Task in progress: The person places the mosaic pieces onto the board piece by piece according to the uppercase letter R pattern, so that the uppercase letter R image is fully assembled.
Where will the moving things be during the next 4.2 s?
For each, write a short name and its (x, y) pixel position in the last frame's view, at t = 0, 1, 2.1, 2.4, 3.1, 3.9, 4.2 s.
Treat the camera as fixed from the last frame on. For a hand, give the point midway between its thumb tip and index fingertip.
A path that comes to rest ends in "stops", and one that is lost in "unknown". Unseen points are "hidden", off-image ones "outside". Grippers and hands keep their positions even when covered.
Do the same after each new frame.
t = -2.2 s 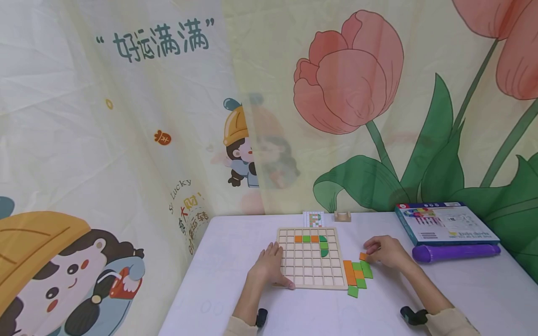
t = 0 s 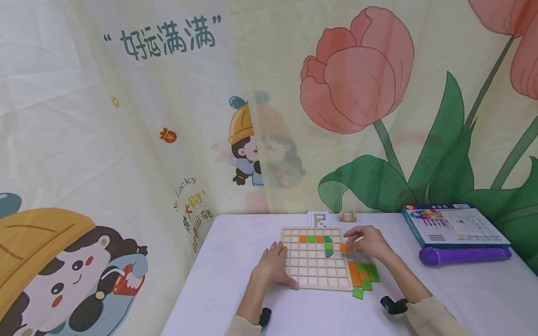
orange square tile: (344, 248) (328, 248) (321, 254) stops
right hand: (346, 243) (328, 243) (322, 249) (328, 246) (352, 250) (372, 267) (374, 265)

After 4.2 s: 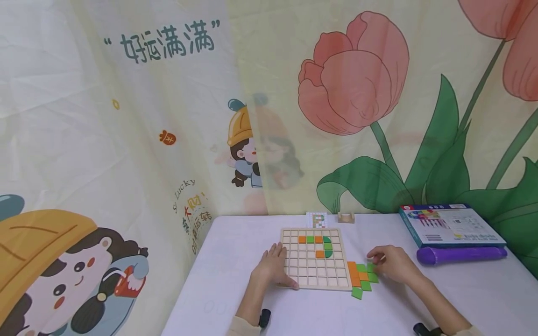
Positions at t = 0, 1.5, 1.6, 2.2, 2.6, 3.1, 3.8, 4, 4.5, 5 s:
light green square tile: (370, 268) (340, 251) (337, 250) (324, 249) (318, 249) (312, 252) stops
right hand: (372, 265) (341, 247) (338, 246) (324, 244) (319, 245) (312, 248) (311, 250) (313, 247) (327, 244) (344, 250)

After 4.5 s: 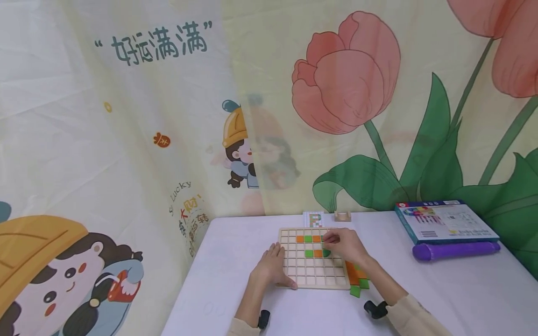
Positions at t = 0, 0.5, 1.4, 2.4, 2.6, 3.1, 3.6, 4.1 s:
orange square tile: (349, 265) (349, 265) (349, 264) (343, 256) (338, 254) (327, 251) (316, 250) (306, 250)
right hand: (323, 243) (341, 249) (349, 263) (342, 252) (338, 249) (327, 246) (316, 245) (306, 246)

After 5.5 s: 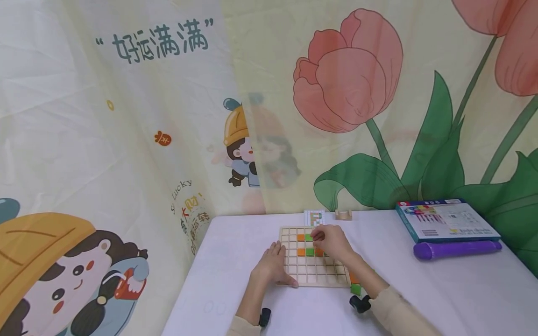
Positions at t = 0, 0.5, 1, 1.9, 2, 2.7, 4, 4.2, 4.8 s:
light green square tile: (359, 266) (359, 266) (359, 266) (360, 264) (359, 262) (333, 247) (305, 242) (302, 244) (301, 245)
right hand: (312, 242) (333, 241) (351, 255) (360, 260) (358, 256) (334, 242) (305, 238) (303, 239) (302, 244)

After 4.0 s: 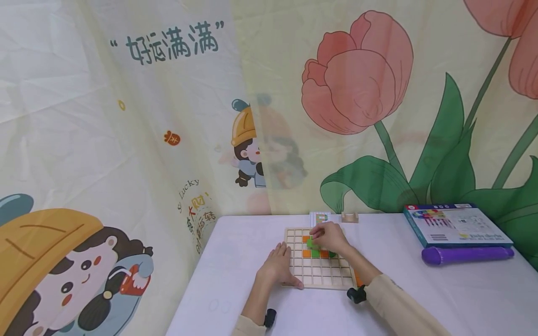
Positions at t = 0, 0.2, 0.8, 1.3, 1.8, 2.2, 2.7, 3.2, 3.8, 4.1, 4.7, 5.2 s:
light green square tile: (378, 277) (378, 277) (378, 277) (378, 277) (378, 277) (378, 277) (378, 277) (378, 277) (364, 263) (354, 260) (331, 256) (315, 259)
right hand: (311, 240) (308, 241) (308, 245) (318, 239) (337, 238) (353, 247) (374, 273) (378, 274) (365, 258) (354, 254) (330, 251) (315, 254)

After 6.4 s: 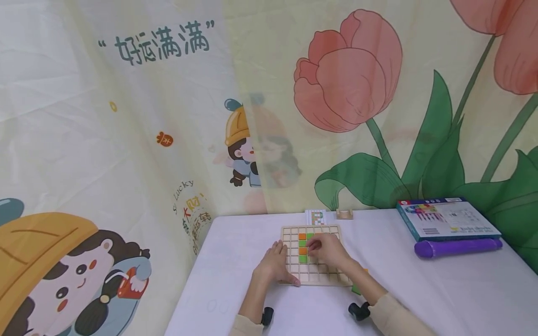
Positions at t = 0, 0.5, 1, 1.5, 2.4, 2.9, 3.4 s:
orange square tile: (354, 269) (354, 269) (354, 269) (355, 269) (346, 257) (331, 256) (318, 257)
right hand: (307, 251) (322, 246) (342, 256) (352, 269) (346, 250) (330, 249) (317, 252)

